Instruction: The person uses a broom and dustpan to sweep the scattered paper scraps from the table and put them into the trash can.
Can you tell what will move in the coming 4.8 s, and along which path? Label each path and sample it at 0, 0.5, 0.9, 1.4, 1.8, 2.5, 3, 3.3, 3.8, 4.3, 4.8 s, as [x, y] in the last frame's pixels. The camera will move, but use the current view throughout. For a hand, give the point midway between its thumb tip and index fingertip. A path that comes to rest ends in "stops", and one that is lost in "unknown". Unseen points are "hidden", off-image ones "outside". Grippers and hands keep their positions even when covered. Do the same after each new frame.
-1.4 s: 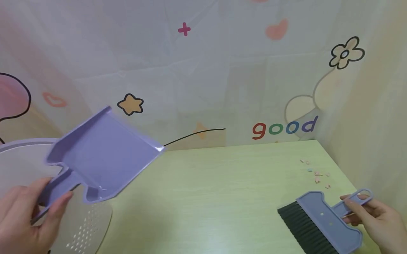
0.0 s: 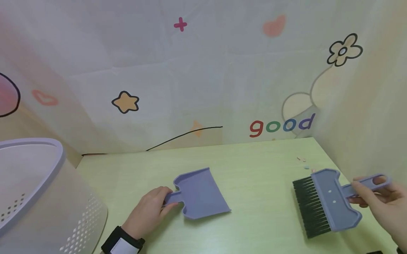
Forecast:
purple dustpan: [199, 194] [198, 195] [199, 198] [199, 198] [200, 198] [201, 199] [201, 200] [199, 201] stops
purple hand broom with black bristles: [331, 201] [334, 185] [336, 175] [308, 162] [271, 149] [224, 172] [229, 176] [241, 178] [234, 193] [217, 192] [254, 189]
pink and blue paper scraps: [305, 164] [305, 164] [305, 164] [303, 169] hidden hidden [197, 206] [195, 207] [195, 210] stops
left hand: [180, 195] [179, 198] [180, 201] [179, 202] [180, 203] [181, 205] stops

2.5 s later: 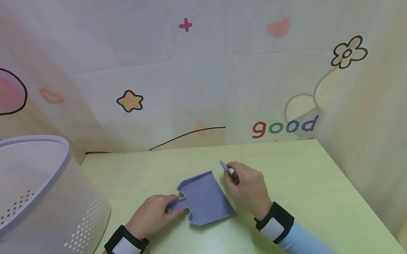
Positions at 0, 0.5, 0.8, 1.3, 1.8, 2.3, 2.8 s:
purple hand broom with black bristles: [228, 172] [233, 177] [244, 179] [237, 194] [220, 192] [257, 189] [296, 204]
right hand: [228, 168] [242, 154] [249, 156] [231, 168] [230, 163] [271, 160] [314, 177]

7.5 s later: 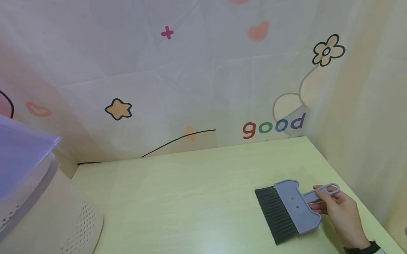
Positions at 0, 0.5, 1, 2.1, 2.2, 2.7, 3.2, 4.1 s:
purple dustpan: hidden hidden [182, 188] [202, 201] [204, 202] [209, 207] [214, 208] [206, 205]
purple hand broom with black bristles: [293, 209] [293, 209] [293, 209] [282, 204] [277, 199] [226, 194] [217, 203] [207, 203]
right hand: [309, 185] [309, 185] [309, 185] [297, 177] [292, 175] [233, 196] [210, 220] [218, 227]

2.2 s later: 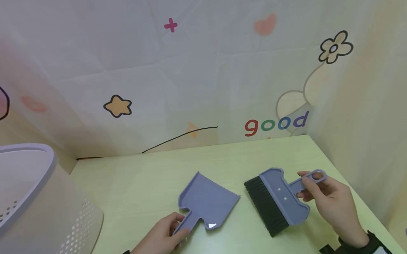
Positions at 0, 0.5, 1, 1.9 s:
purple dustpan: [207, 202] [212, 207] [217, 208] [209, 205]
purple hand broom with black bristles: [280, 200] [231, 197] [220, 204] [210, 203]
left hand: [194, 220] [212, 235] [220, 241] [214, 237]
right hand: [296, 175] [238, 198] [214, 220] [221, 227]

